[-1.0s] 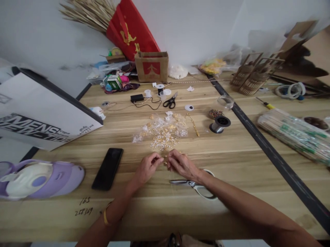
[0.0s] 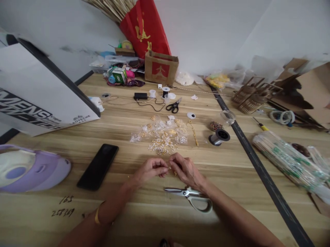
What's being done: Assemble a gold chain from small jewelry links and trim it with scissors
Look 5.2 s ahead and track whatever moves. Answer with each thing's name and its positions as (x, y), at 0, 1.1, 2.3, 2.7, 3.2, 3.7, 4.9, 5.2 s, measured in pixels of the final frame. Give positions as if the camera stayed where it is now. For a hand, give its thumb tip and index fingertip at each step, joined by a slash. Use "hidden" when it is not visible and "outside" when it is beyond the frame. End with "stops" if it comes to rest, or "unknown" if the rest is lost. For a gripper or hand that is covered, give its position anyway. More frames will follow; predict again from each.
small gold chain piece: (171, 168) (165, 166) (165, 165) (165, 166) (165, 165) (164, 166) (164, 163) (164, 162)
left hand: (169, 170)/(167, 170) (164, 167)/(162, 170) (163, 168)/(164, 166) (162, 165)/(163, 168) (161, 160)/(163, 168) (161, 166)/(162, 167) (164, 164)/(163, 165) (164, 163)/(164, 163)
right hand: (171, 164)/(170, 165) (171, 169)/(161, 163) (167, 161)/(167, 165) (167, 161)/(167, 165) (167, 162)/(167, 166) (166, 165)/(167, 169) (168, 167)/(165, 168) (169, 166)/(166, 165)

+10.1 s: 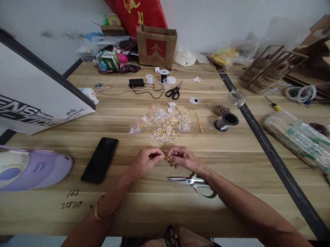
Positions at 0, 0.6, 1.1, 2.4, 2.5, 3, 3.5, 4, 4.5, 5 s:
small gold chain piece: (167, 159) (168, 159) (167, 158) (166, 155) stops
left hand: (163, 157)/(164, 159) (165, 159)/(166, 157) (167, 162)/(167, 156) (163, 154)/(162, 156) (163, 154)/(162, 157) (161, 152)/(161, 157) stops
right hand: (168, 159)/(169, 160) (168, 158)/(168, 160) (167, 159)/(169, 161) (168, 155)/(167, 156) (169, 155)/(168, 156) (172, 153)/(173, 157) (172, 150)/(171, 154) (171, 153)/(171, 156) stops

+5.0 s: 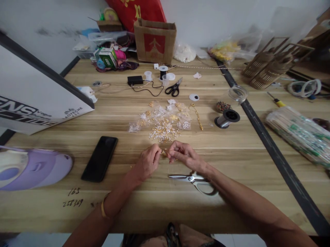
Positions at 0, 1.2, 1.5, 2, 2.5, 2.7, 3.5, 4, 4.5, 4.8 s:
left hand: (160, 151)/(160, 156) (165, 154)/(166, 155) (164, 154)/(166, 152) (163, 154)/(164, 156) stops
right hand: (170, 153)/(171, 156) (166, 159)/(167, 160) (167, 156)/(168, 156) (168, 155)/(168, 155) (167, 156)/(167, 156) stops

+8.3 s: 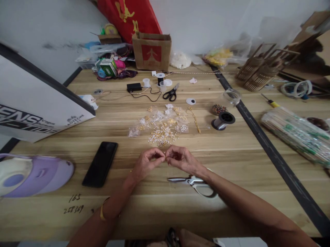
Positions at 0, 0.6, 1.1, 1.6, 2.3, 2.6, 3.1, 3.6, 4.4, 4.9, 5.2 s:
right hand: (166, 160)/(167, 160) (166, 158)/(168, 158) (166, 160)/(168, 159) (166, 155)/(167, 158) (167, 160)/(167, 160) (168, 162)/(168, 161) (168, 162)/(168, 162) (167, 160)/(168, 160) (165, 160)/(167, 161) (187, 164)/(183, 159) (200, 189)/(190, 185)

